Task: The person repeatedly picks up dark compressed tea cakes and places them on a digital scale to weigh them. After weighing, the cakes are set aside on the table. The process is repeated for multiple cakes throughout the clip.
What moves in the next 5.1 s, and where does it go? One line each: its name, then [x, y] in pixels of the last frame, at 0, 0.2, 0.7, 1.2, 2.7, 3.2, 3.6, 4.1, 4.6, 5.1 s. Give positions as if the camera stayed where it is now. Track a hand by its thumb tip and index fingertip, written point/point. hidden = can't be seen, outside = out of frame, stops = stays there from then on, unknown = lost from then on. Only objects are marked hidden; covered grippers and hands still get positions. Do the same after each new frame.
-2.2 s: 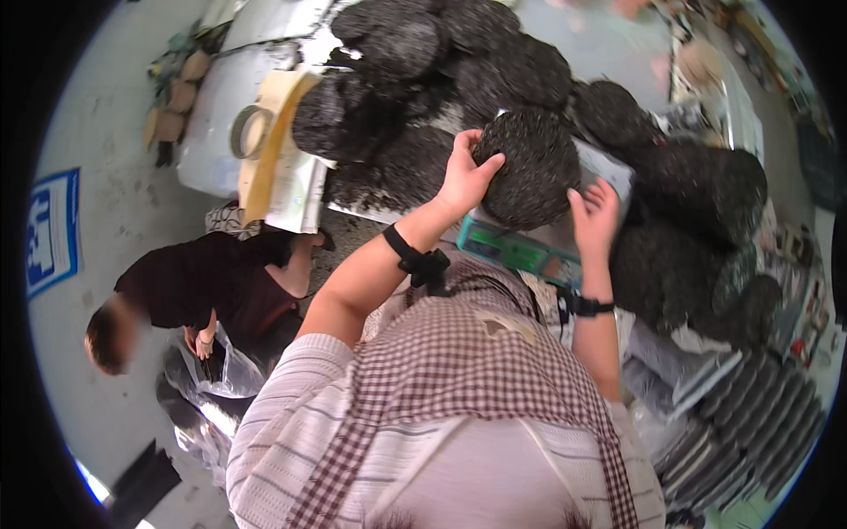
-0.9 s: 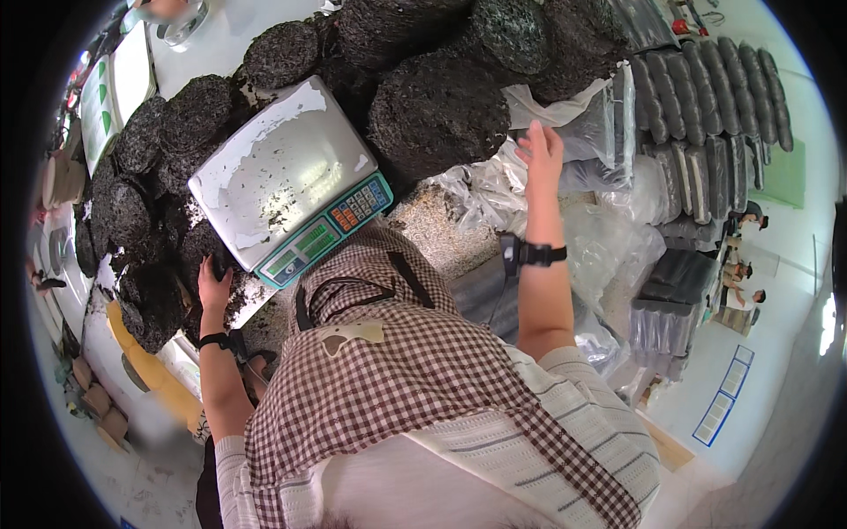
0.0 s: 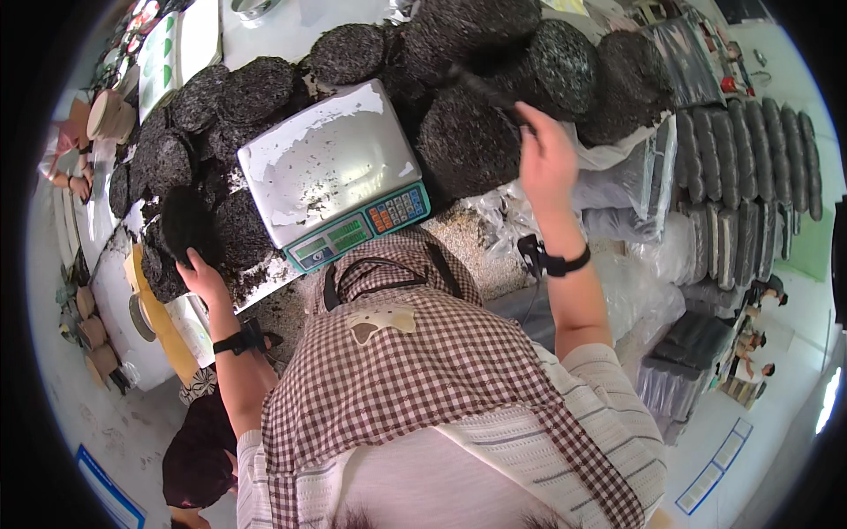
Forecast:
dark round tea cake: [188, 225] [197, 228] [227, 225] [217, 252] [313, 143] [402, 54] [387, 64] [268, 159] hidden hidden
dark round tea cake: [484, 93] [452, 106] [348, 110] [304, 145] hidden [300, 150] [296, 161] [235, 314] [229, 388] [261, 442]
left hand: [188, 249]/[179, 252] [186, 256]/[184, 258] [211, 255]/[215, 246] [201, 285]/[204, 274] [250, 186]/[243, 182] [285, 179]/[274, 172] [308, 178]/[243, 179] [236, 347]/[225, 344] [242, 424]/[231, 452] [271, 454]/[259, 455]
right hand: [528, 133]/[527, 108] [534, 93]/[537, 80] [375, 121]/[371, 103] [316, 227]/[303, 217] [338, 187]/[320, 137] [432, 66]/[425, 56] [424, 82]/[422, 67] [289, 145]/[285, 139] [221, 381]/[224, 379] [246, 430]/[254, 429]

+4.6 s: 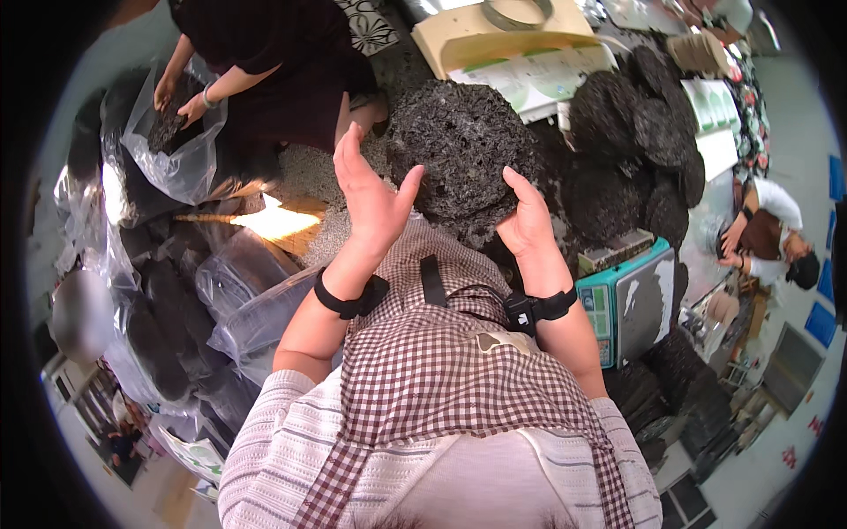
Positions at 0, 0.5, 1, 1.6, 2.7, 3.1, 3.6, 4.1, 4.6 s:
dark round tea cake: [462, 149] [315, 145] [295, 169] [294, 164] [488, 152] [583, 236] [606, 287] [617, 268] [640, 306]
left hand: [415, 167]/[356, 124] [315, 179]/[312, 154] [301, 198]/[290, 169] [297, 205]/[291, 171] [485, 204]/[481, 196] [504, 222]/[510, 214] [581, 295]/[587, 283] [623, 236]/[622, 231] [626, 312]/[648, 327]
right hand: [506, 168]/[490, 157] [347, 128]/[338, 136] [322, 146]/[316, 156] [317, 143]/[311, 151] [526, 196]/[501, 180] [611, 284]/[597, 261] [621, 329]/[619, 309] [628, 325]/[625, 305] [650, 351]/[649, 328]

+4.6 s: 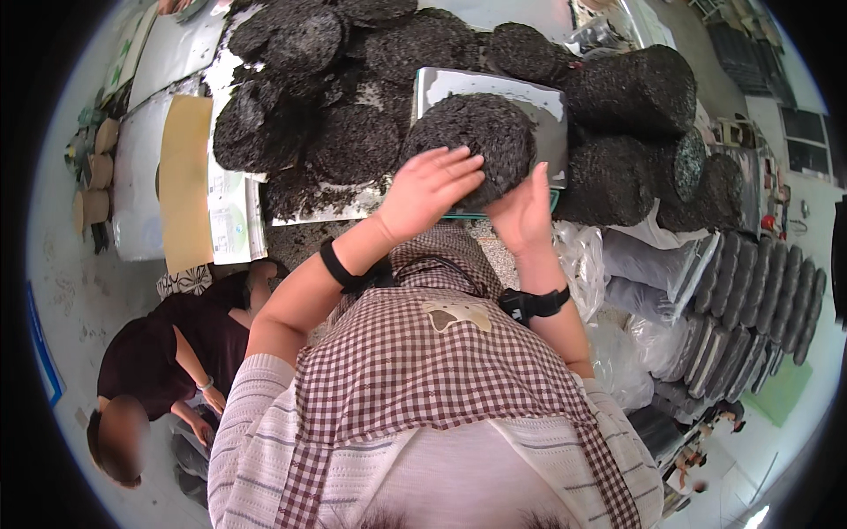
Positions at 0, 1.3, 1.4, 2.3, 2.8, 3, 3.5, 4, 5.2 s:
dark round tea cake: [470, 145] [412, 143] [417, 107] [420, 47] [420, 47] [420, 47] [420, 47] hidden hidden
dark round tea cake: [355, 143] [355, 143] [355, 143] [355, 143] [335, 101] [319, 117] [462, 133] [473, 145] [404, 23]
dark round tea cake: [613, 181] [613, 181] [613, 181] [652, 171] [652, 176] [661, 158] [504, 139] hidden hidden
left hand: [445, 187]/[477, 166] [393, 150]/[378, 134] [392, 108]/[380, 95] [372, 181]/[356, 141] [322, 135]/[309, 123] [298, 147]/[289, 131] [426, 136]/[435, 132] [371, 165]/[350, 155] [368, 31]/[345, 38]
right hand: [530, 161]/[505, 144] [472, 154]/[496, 124] [527, 167]/[547, 141] [662, 207]/[669, 182] [680, 199]/[678, 190] [670, 192]/[674, 177] [517, 145]/[516, 128] [558, 167]/[565, 156] [626, 173]/[639, 156]

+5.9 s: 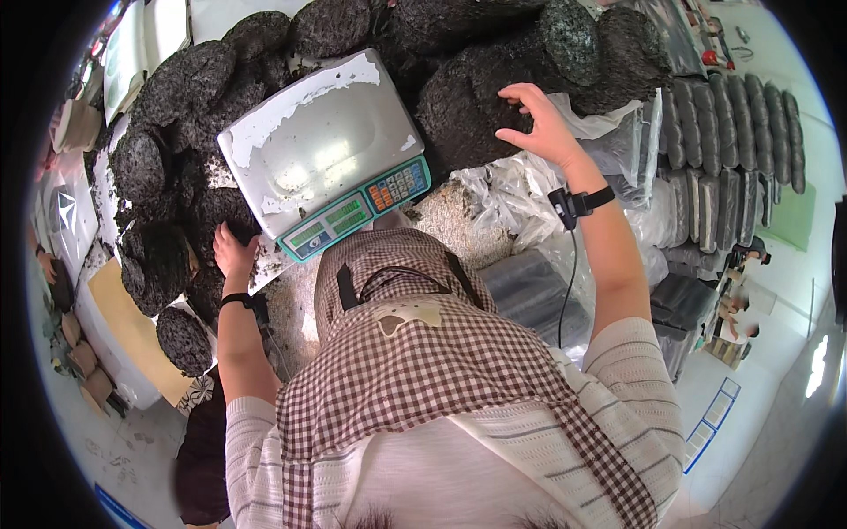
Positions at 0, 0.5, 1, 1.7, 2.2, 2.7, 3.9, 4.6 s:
dark round tea cake: [222, 220] [222, 220] [220, 216] [209, 204] [286, 205] [242, 181] [249, 236] [222, 427]
dark round tea cake: [474, 108] [474, 108] [477, 109] [479, 109] [477, 105] [580, 70] hidden hidden
left hand: [253, 240]/[223, 221] [253, 236]/[227, 220] [239, 228]/[224, 218] [196, 241]/[197, 227] [305, 228]/[311, 218] [223, 220]/[212, 210] [211, 266]/[254, 229] [261, 389]/[236, 388]
right hand: [499, 135]/[503, 98] [487, 62]/[501, 33] [486, 122]/[493, 110] [488, 112]/[505, 77] [496, 105]/[503, 87] [612, 72]/[612, 63] [283, 164]/[301, 158] [221, 367]/[226, 367]

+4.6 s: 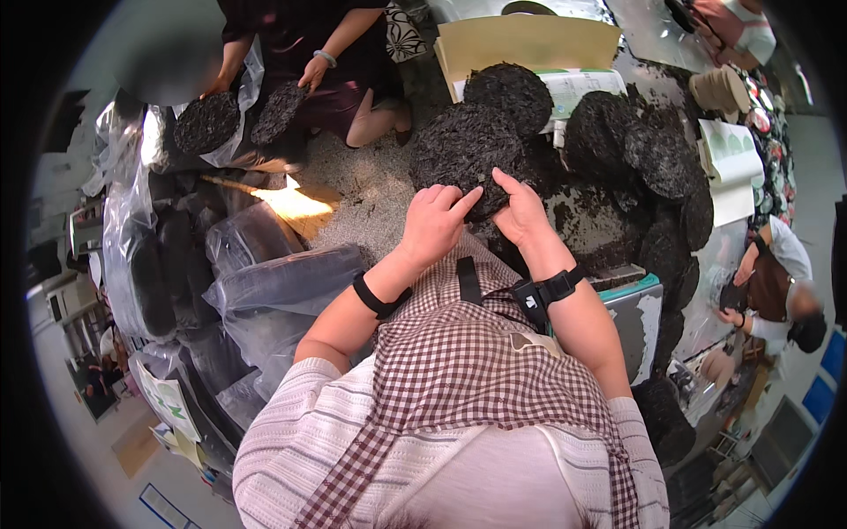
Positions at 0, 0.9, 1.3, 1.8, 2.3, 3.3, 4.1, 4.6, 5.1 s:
dark round tea cake: [467, 159] [406, 150] [409, 152] [467, 146] [572, 238] [612, 348] [595, 346] [618, 335] [618, 335]
left hand: [459, 213]/[481, 189] [406, 191]/[415, 159] [410, 176]/[409, 163] [475, 175]/[470, 165] [489, 214]/[492, 212] [574, 297]/[575, 294] [609, 309]/[602, 310] [515, 212]/[512, 208] [622, 262]/[627, 251]
right hand: [498, 170]/[485, 163] [426, 142]/[419, 149] [436, 143]/[423, 148] [495, 168]/[480, 165] [594, 282]/[588, 259] [605, 383]/[613, 369] [613, 382]/[617, 366] [600, 409]/[606, 410] [619, 367]/[620, 381]

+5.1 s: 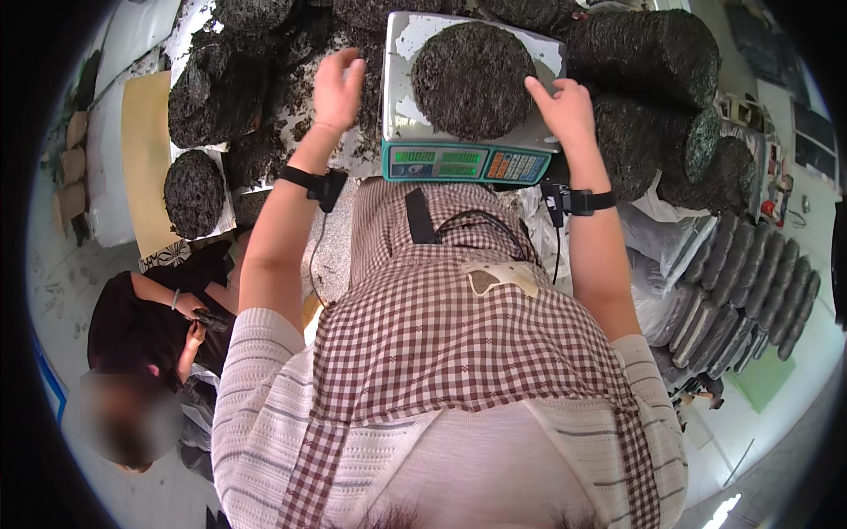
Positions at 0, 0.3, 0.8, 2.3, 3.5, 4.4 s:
stack of dark tea cakes: [218, 95] [218, 95] [218, 95] [218, 95] [296, 77] [330, 87]
left hand: [366, 66]/[358, 54] [372, 56]/[356, 38] [351, 123]/[314, 98] [224, 168]/[201, 164] [272, 127]/[255, 105] [339, 122]/[324, 76]
right hand: [529, 88]/[559, 87] [503, 98]/[538, 88] [509, 103]/[546, 88] [574, 8]/[577, 18] [325, 76]/[327, 49] [393, 172]/[388, 151]

